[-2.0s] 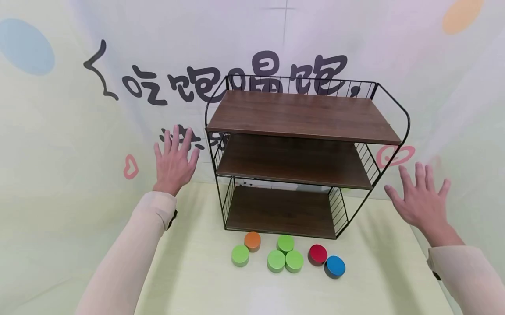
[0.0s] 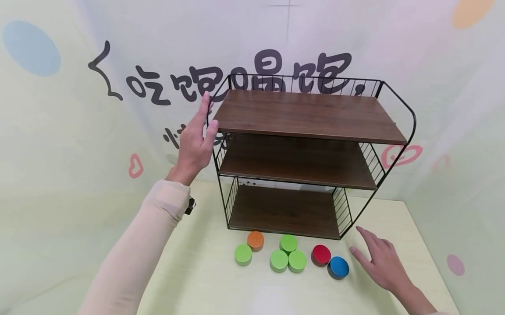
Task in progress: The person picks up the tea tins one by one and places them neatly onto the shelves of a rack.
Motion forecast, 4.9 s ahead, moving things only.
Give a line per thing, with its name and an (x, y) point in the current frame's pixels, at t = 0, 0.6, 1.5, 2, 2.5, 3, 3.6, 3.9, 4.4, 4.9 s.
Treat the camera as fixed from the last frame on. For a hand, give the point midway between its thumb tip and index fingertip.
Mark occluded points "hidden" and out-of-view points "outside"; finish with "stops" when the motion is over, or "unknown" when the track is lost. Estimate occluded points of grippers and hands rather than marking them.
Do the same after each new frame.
blue round tea tin: (339, 268) (339, 268) (338, 267) (339, 266) (341, 259) (343, 248) (344, 233) (346, 226) (350, 217) (357, 199)
right hand: (347, 238) (330, 257) (329, 267) (330, 266) (332, 259) (335, 249) (336, 234) (339, 227) (343, 217) (349, 200)

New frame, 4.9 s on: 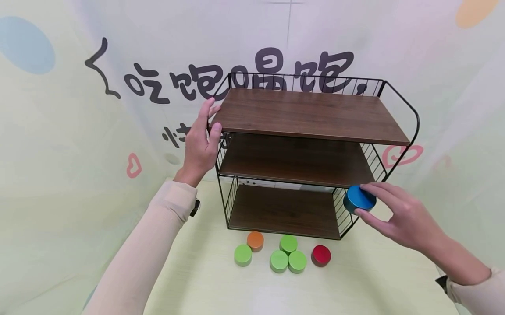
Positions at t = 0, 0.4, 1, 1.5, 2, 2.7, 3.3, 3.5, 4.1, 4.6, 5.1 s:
blue round tea tin: (360, 200) (365, 188) (380, 164) (392, 136) (396, 125) (399, 124) stops
right hand: (351, 201) (358, 189) (374, 166) (385, 137) (387, 125) (393, 121) (396, 122) (396, 121) (403, 120) (413, 137) (393, 178)

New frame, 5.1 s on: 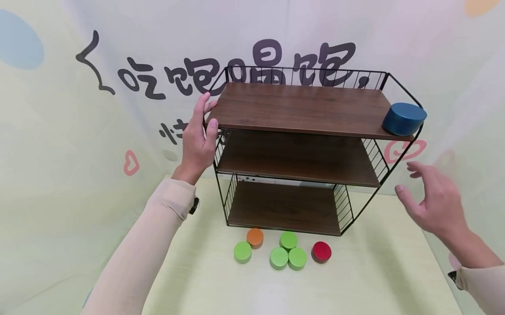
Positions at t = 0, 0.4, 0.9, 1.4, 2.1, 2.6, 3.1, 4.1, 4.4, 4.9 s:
right hand: (395, 175) (377, 196) (361, 215) (345, 230) (323, 246) (315, 252) (314, 252) (314, 250) (315, 249) (311, 244)

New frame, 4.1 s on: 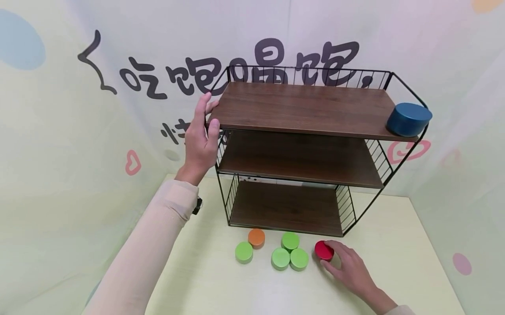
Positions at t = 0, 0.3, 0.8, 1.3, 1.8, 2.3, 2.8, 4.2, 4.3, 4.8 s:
red round tea tin: (324, 251) (324, 249) (322, 245) (327, 238) (333, 226) (339, 217) (349, 203) (382, 134) (383, 129) (382, 116)
right hand: (316, 252) (317, 251) (313, 245) (319, 237) (325, 226) (332, 219) (341, 204) (374, 135) (375, 131) (373, 118)

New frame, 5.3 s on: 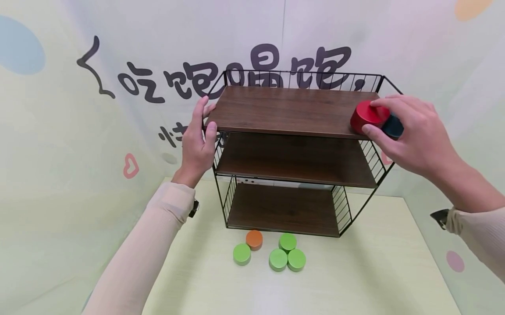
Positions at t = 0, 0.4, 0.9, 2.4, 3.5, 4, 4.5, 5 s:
right hand: (362, 118) (360, 116) (359, 116) (351, 178) (311, 227) (302, 243) (294, 256) (291, 262)

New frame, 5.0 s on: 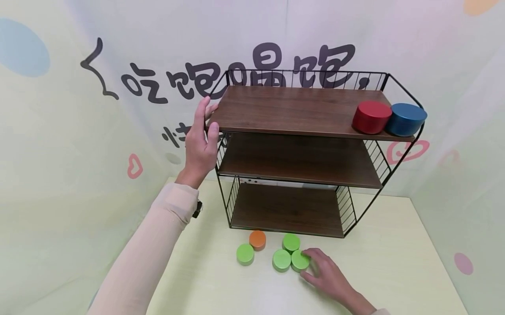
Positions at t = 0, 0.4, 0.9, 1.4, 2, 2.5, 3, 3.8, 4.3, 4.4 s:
green round tea tin: (300, 261) (300, 260) (300, 260) (303, 258) (307, 251) (308, 241) (308, 234) (307, 216) (306, 200) (307, 197)
right hand: (294, 263) (292, 262) (293, 261) (296, 259) (300, 250) (300, 242) (300, 237) (300, 216) (299, 200) (300, 197)

